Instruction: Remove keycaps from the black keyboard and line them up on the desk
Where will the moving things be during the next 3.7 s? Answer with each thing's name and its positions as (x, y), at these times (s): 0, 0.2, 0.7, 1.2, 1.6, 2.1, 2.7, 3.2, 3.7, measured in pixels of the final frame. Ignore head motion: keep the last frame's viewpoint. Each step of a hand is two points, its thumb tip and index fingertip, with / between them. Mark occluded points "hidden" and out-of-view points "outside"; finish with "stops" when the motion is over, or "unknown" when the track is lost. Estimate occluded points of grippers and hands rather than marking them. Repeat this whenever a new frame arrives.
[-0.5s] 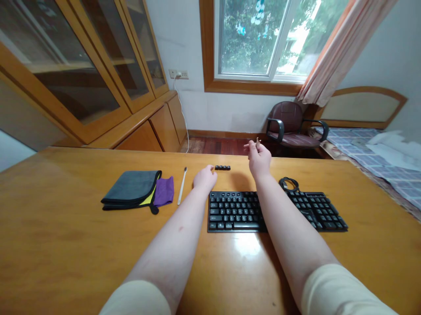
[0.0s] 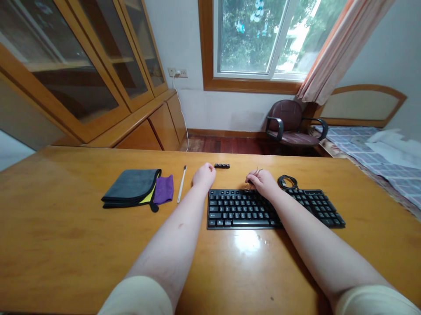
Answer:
wire keycap puller with black handle: (254, 175) (253, 176) (251, 184) (251, 182) (263, 170) (259, 172) (257, 172) stops
black keycap: hidden hidden hidden hidden (250, 179) (243, 176) stops
left hand: (213, 170)/(213, 171) (212, 170)/(213, 171) (237, 181)/(236, 184) (240, 187)/(240, 190) (246, 187)/(247, 181) (244, 179)/(243, 176) (244, 176)/(243, 173) (246, 178)/(242, 175) (246, 178)/(244, 172)
right hand: (247, 175)/(247, 184) (244, 177)/(244, 186) (240, 191)/(242, 191) (241, 183)/(243, 188) (252, 169)/(249, 176) (249, 170)/(247, 175) (246, 175)/(244, 174) (247, 175)/(244, 175) (246, 174)/(245, 178)

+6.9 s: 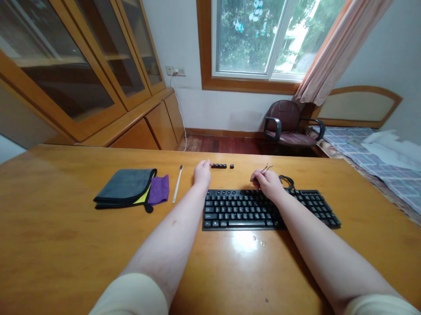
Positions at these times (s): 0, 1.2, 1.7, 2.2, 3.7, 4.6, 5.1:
wire keycap puller with black handle: (263, 171) (255, 185) (256, 181) (264, 174) (259, 175) (266, 172) (256, 176)
black keycap: hidden hidden hidden (249, 181) (243, 175) stops
right hand: (252, 172)/(251, 181) (243, 188)/(244, 190) (245, 180)/(247, 188) (253, 172)/(251, 177) (248, 177)/(247, 176) (258, 169)/(251, 169) (244, 180)/(243, 176)

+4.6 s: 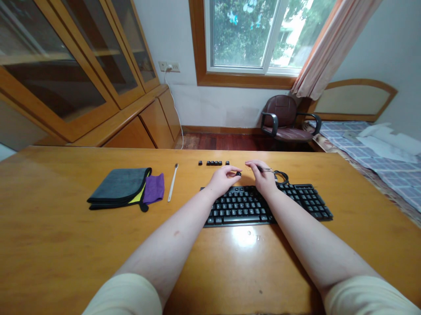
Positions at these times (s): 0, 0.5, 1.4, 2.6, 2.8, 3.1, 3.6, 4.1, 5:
wire keycap puller with black handle: (260, 168) (251, 172) (248, 171) (235, 159) stops
black keycap: (238, 173) (237, 175) (237, 174) (231, 163) stops
left hand: (240, 178)/(241, 170) (239, 179)/(236, 172) (233, 182)/(232, 178) (233, 181)/(232, 183) stops
right hand: (251, 166)/(245, 166) (238, 177)/(238, 172) (239, 176)/(238, 173) (232, 165)/(233, 163) stops

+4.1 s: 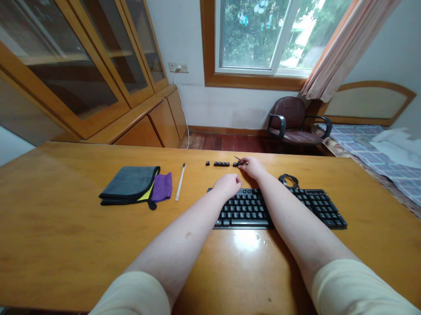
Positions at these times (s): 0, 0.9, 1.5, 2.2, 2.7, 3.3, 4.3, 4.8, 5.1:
wire keycap puller with black handle: (241, 161) (242, 160) (243, 160) (243, 160) (257, 151) (262, 174) (262, 179) (269, 179) (271, 175)
right hand: (239, 167)/(239, 164) (239, 167)/(239, 163) (239, 163)/(240, 161) (239, 163)/(240, 164) (252, 151)/(248, 155) (255, 178)/(254, 184) (254, 180)/(254, 186) (257, 180)/(255, 186) (261, 175)/(257, 180)

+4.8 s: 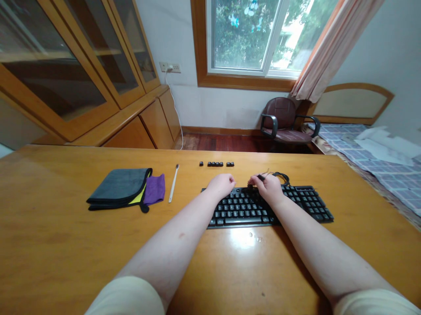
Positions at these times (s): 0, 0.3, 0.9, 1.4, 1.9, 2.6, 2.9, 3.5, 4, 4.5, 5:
wire keycap puller with black handle: (261, 178) (263, 173) (261, 176) (260, 177) (259, 177) (256, 185) stops
black keycap: (251, 187) (250, 181) (243, 176) (242, 178) (241, 177) (241, 181) (241, 178) (242, 177) (241, 176) (241, 176) (243, 180)
left hand: (234, 183)/(233, 185) (240, 185)/(240, 182) (242, 181)/(244, 174) (244, 182)/(243, 178) (242, 181)/(243, 178) (241, 177)/(242, 178) (242, 181)/(244, 177) (242, 178)/(243, 175) (239, 175)/(242, 174) (238, 176)/(243, 174) (242, 178)/(243, 174)
right hand: (249, 179)/(248, 185) (253, 174)/(249, 179) (252, 175)/(246, 174) (250, 178)/(246, 178) (249, 178)/(244, 178) (245, 186)/(242, 184) (245, 183)/(241, 180) (246, 182)/(243, 179) (246, 186)/(242, 181) (249, 182)/(249, 185) (245, 183)/(241, 179)

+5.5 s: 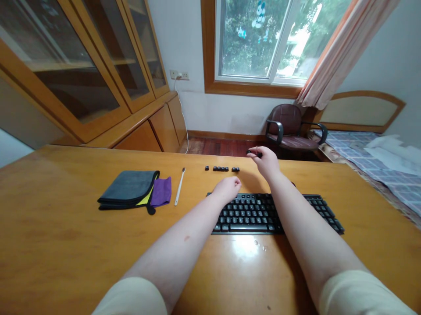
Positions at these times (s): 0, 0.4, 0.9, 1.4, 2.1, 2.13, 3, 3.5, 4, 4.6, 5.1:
wire keycap puller with black handle: (257, 154) (248, 167) (248, 168) (247, 168) (263, 163) (263, 163) (259, 183) (261, 184) (254, 189) (263, 187) (260, 189)
black keyboard: (272, 214) (272, 214) (272, 214) (272, 214) (272, 214) (278, 221) (265, 225) stops
black keycap: (248, 152) (243, 169) stops
left hand: (240, 185)/(240, 188) (241, 185)/(240, 187) (241, 185)/(240, 186) (241, 185)/(240, 187) (253, 198)/(253, 194) (254, 201)/(254, 196) (258, 230)/(254, 209) (262, 233)/(258, 207) (259, 231)/(258, 206) (260, 232)/(257, 207) (242, 200)/(243, 190)
right hand: (249, 156)/(249, 154) (243, 172)/(244, 170) (244, 172)/(244, 170) (243, 172)/(243, 169) (256, 161)/(256, 164) (256, 161)/(255, 165) (250, 186)/(251, 192) (251, 187)/(250, 193) (245, 195)/(245, 199) (250, 190)/(248, 195) (249, 189)/(243, 194)

